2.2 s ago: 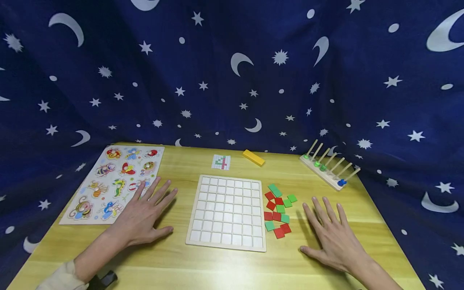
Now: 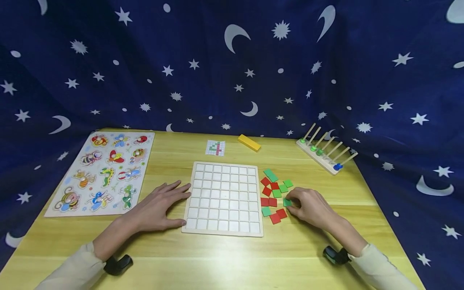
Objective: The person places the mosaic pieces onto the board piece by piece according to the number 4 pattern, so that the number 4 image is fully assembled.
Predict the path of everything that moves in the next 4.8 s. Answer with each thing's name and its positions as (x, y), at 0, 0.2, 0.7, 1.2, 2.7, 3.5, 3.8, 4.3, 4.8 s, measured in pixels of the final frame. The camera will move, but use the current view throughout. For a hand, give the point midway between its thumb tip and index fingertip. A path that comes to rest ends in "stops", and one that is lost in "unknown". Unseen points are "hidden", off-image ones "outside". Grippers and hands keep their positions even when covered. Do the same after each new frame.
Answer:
teal-green square tile: (287, 202) (288, 202) (270, 184) (244, 173) (233, 169) stops
teal-green square tile: (268, 172) (268, 172) (268, 172) (268, 172) (268, 172) (258, 166) (245, 168) (227, 173) (224, 176)
right hand: (292, 206) (292, 205) (276, 188) (248, 175) (264, 166) (263, 169) (250, 170) (231, 175) (229, 179)

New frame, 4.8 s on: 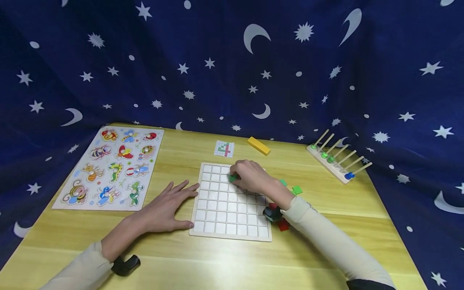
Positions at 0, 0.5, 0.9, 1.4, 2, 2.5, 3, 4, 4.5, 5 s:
bright green square tile: (297, 190) (297, 190) hidden hidden hidden (299, 191) (296, 181) (236, 183) (225, 186) (223, 186)
right hand: (238, 182) (237, 181) (249, 174) (281, 173) (298, 181) (306, 193) (301, 185) (241, 186) (230, 189) (228, 188)

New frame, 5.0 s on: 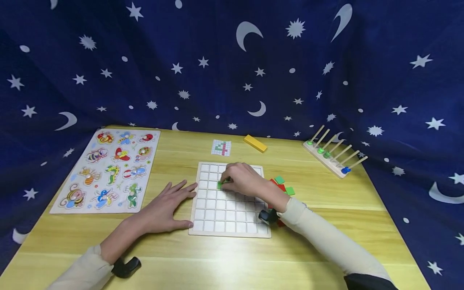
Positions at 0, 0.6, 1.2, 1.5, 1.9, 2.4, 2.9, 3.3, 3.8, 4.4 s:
bright green square tile: (290, 191) (290, 191) (290, 191) (290, 190) (291, 189) (282, 179) (258, 181) (237, 188) (219, 193) (212, 194)
right hand: (226, 187) (264, 176) (292, 188) (295, 192) (296, 192) (288, 182) (261, 184) (240, 191) (223, 197) (215, 200)

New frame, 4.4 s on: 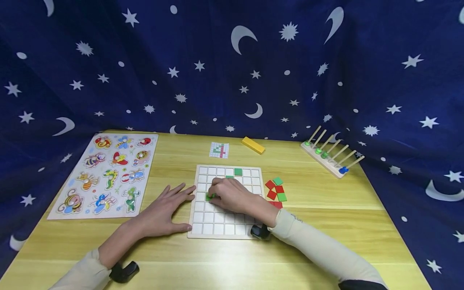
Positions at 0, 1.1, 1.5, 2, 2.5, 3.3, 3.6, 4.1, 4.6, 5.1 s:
teal-green square tile: (278, 181) (278, 181) (278, 181) (276, 181) (274, 179) (228, 196) (216, 204) (208, 206) stops
right hand: (214, 202) (278, 187) (288, 182) (284, 182) (280, 181) (235, 199) (222, 207) (214, 211) (216, 214) (257, 206)

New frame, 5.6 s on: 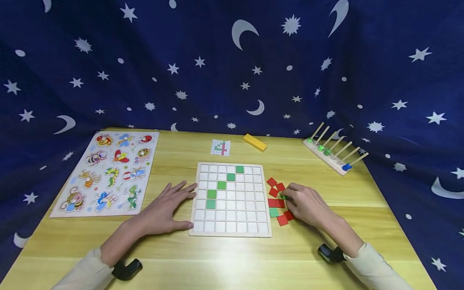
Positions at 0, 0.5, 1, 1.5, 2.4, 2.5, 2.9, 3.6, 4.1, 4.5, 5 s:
bright green square tile: (283, 195) (284, 196) (289, 197) (291, 198) (249, 197) (244, 199) (228, 203) (220, 204) stops
right hand: (289, 200) (292, 198) (295, 200) (298, 201) (253, 201) (248, 203) (231, 206) (225, 208) (249, 189) (277, 194) (277, 218)

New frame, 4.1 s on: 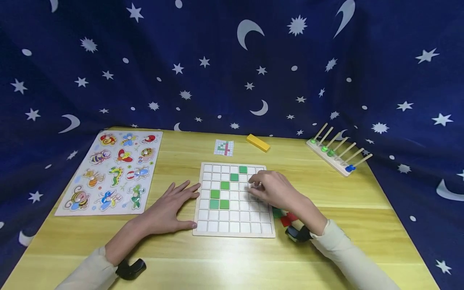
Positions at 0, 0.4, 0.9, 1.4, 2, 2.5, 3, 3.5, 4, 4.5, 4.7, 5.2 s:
teal-green square tile: (277, 213) (277, 213) (277, 215) (278, 216) (276, 212) (246, 203) (234, 205) stops
red square tile: (284, 188) (284, 188) (284, 188) (284, 188) (284, 188) (284, 188) (284, 188) (284, 188) (284, 188) (283, 188) (286, 186) (269, 175)
right hand: (253, 190) (281, 195) (280, 219) (283, 219) (280, 217) (251, 207) (238, 208) (247, 201) (287, 189) (291, 189) (291, 188) (274, 178)

